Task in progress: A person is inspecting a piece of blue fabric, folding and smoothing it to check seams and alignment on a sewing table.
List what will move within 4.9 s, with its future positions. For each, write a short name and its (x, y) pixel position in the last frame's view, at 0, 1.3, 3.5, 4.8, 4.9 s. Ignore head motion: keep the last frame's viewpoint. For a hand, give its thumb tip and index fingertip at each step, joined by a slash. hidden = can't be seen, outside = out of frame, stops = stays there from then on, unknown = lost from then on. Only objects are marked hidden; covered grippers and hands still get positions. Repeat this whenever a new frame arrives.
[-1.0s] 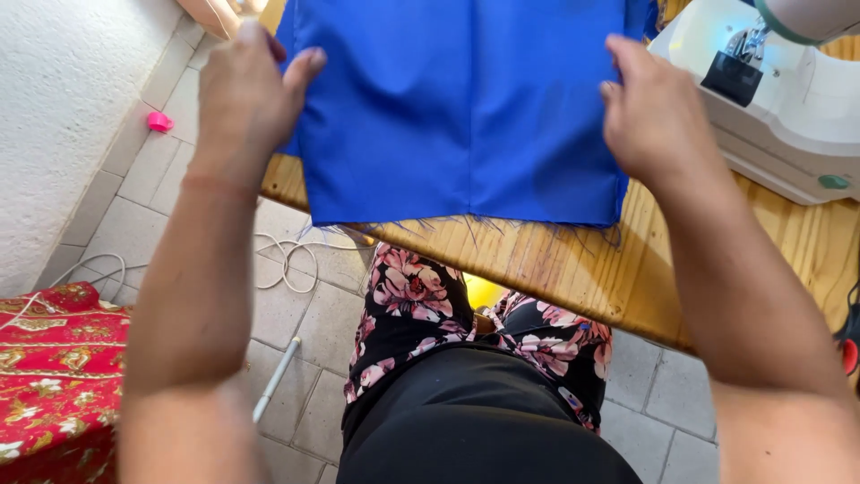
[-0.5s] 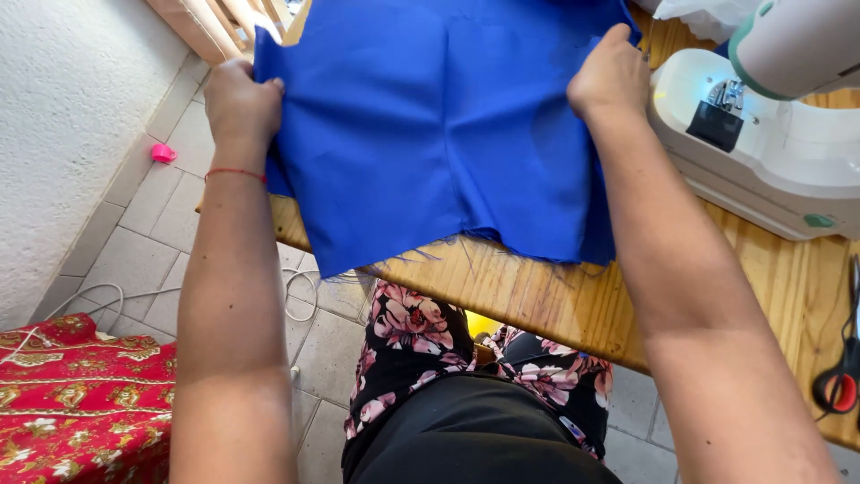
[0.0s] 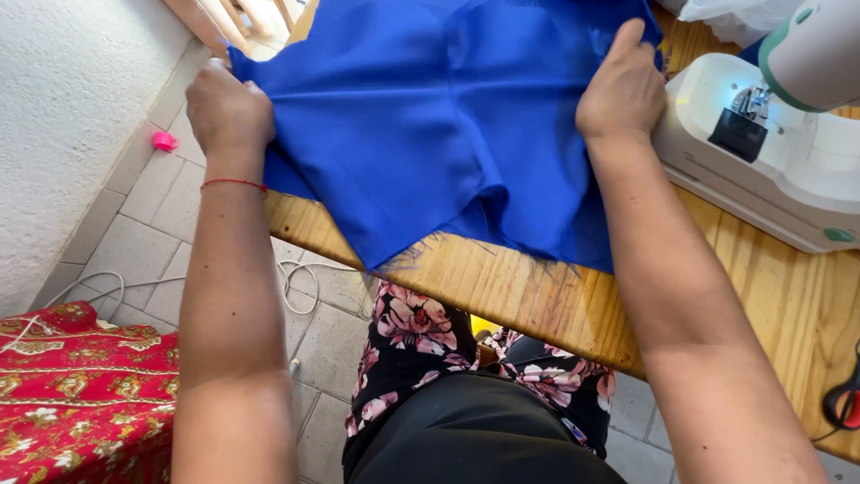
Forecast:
blue sewn fabric piece with center seam: (454, 118) (449, 154) (444, 152) (565, 136) (604, 126)
left hand: (244, 85)/(238, 81) (412, 75)/(409, 61) unknown
right hand: (620, 68)/(624, 43) (481, 59)/(468, 51) (516, 238)/(510, 239) (798, 156)/(789, 157) (854, 165)/(846, 161)

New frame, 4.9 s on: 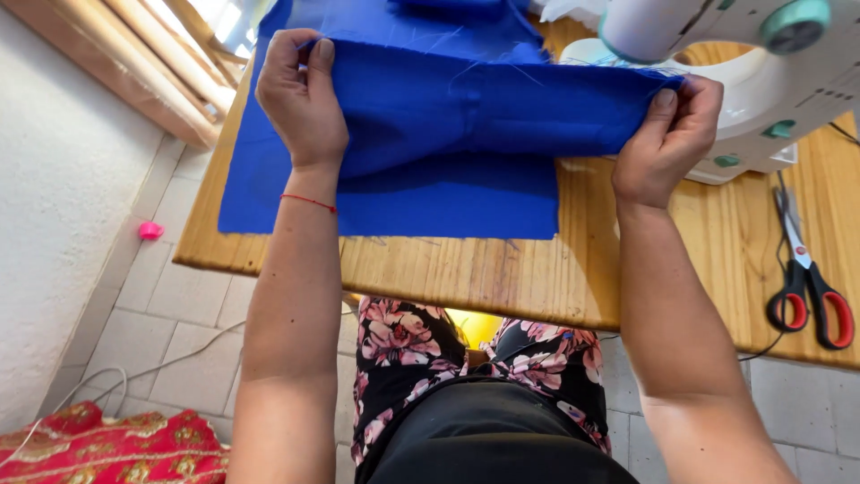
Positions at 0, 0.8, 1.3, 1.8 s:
blue sewn fabric piece with center seam: (470, 108) (495, 105) stops
left hand: (320, 40)/(323, 48) (355, 31)/(347, 31) stops
right hand: (670, 92)/(667, 91) (686, 83)/(680, 88) stops

